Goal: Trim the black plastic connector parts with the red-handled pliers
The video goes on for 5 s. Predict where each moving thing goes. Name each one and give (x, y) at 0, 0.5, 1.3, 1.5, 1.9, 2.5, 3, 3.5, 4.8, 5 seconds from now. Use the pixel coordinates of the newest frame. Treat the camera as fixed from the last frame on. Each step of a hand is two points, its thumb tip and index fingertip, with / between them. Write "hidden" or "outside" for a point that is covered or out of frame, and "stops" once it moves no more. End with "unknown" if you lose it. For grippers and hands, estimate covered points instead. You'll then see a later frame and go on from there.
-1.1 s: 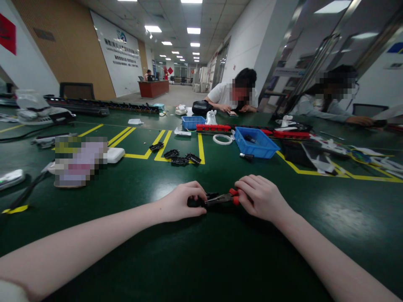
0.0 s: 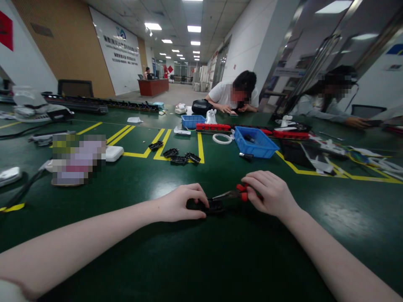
red-handled pliers: (235, 194) (228, 199) (228, 198) (228, 200) (226, 200) (228, 199) (227, 200) (230, 199) (229, 194) (229, 194)
black plastic connector part: (207, 206) (202, 204) (201, 203) (201, 205) (200, 204) (201, 204) (201, 205) (202, 205) (201, 201) (199, 201)
right hand: (248, 187)/(242, 183) (242, 191)/(236, 187) (244, 191)/(233, 185) (242, 191)/(232, 186) (240, 191)/(233, 189) (241, 190)/(235, 188) (241, 190)/(234, 189) (242, 189)/(236, 187) stops

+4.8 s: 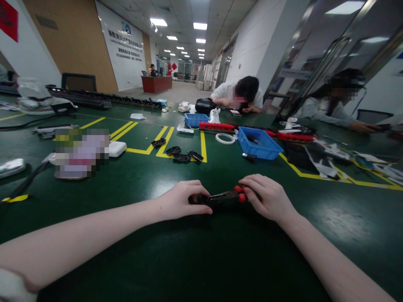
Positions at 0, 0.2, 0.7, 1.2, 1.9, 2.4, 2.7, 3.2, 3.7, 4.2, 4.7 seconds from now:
red-handled pliers: (232, 195) (232, 194) (230, 197) (229, 198) (228, 200) (229, 200) (226, 202) (227, 199) (226, 199) (229, 199) (230, 197)
right hand: (245, 187)/(239, 185) (245, 188)/(238, 185) (243, 189)/(237, 187) (240, 191)/(236, 191) (239, 192)/(236, 191) (240, 192)/(236, 189) (239, 193)/(235, 191) (239, 192)/(234, 188) (238, 193)/(234, 189) (241, 191)/(236, 188) (242, 189)/(238, 185)

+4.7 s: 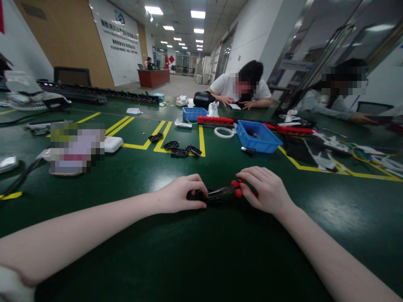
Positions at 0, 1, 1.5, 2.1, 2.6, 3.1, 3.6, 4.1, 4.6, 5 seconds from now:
right hand: (241, 183)/(236, 178) (237, 185)/(234, 182) (236, 184)/(233, 182) (237, 185)/(230, 178) (235, 187)/(227, 180) (237, 184)/(233, 184) stops

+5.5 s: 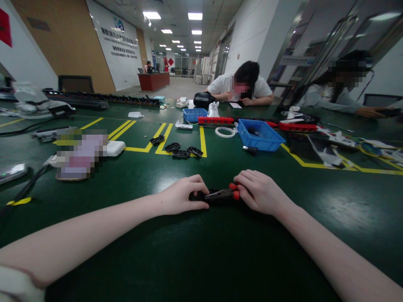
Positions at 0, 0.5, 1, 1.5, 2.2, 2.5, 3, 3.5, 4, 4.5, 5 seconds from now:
black plastic connector part: (201, 196) (202, 195) (205, 199) (204, 198) (201, 205) (205, 205) (202, 192) (202, 190) (202, 190) (202, 190) (204, 193)
left hand: (209, 207)/(210, 198) (209, 208)/(212, 190) (210, 217)/(213, 186) (209, 215)/(219, 180) (205, 221)/(222, 197) (209, 223)/(220, 195) (208, 206)/(209, 194) (207, 204)/(207, 196) (207, 204)/(207, 194) (206, 204)/(209, 183) (207, 206)/(211, 184)

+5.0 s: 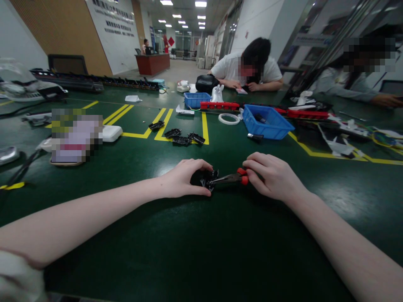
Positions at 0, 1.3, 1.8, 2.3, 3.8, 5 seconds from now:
left hand: (209, 194)/(214, 171) (210, 192)/(216, 179) (209, 193)/(215, 180) (210, 192)/(215, 180) (214, 200)/(205, 184) (212, 200)/(207, 184)

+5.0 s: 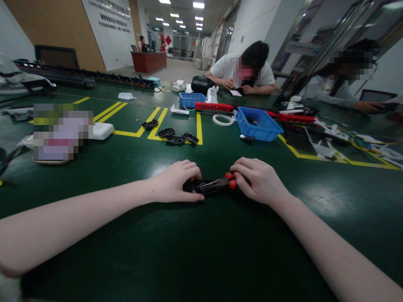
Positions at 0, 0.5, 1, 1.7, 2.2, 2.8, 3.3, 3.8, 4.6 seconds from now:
red-handled pliers: (223, 182) (227, 178) (222, 181) (223, 181) (223, 181) (224, 182) (222, 180) (229, 174) (224, 182)
left hand: (203, 199)/(199, 183) (204, 198)/(198, 184) (204, 198)/(198, 184) (205, 198)/(201, 184) (204, 198)/(202, 183) (204, 199)/(202, 182) (204, 198)/(202, 182) (202, 196)/(208, 179) (203, 196)/(209, 182)
right hand: (235, 173)/(231, 174) (239, 170)/(235, 170) (234, 173)/(230, 171) (236, 171)/(231, 171) (236, 172)/(232, 170) (237, 171)/(231, 169) (234, 171)/(230, 168) (242, 167)/(239, 165) (237, 173)/(232, 170)

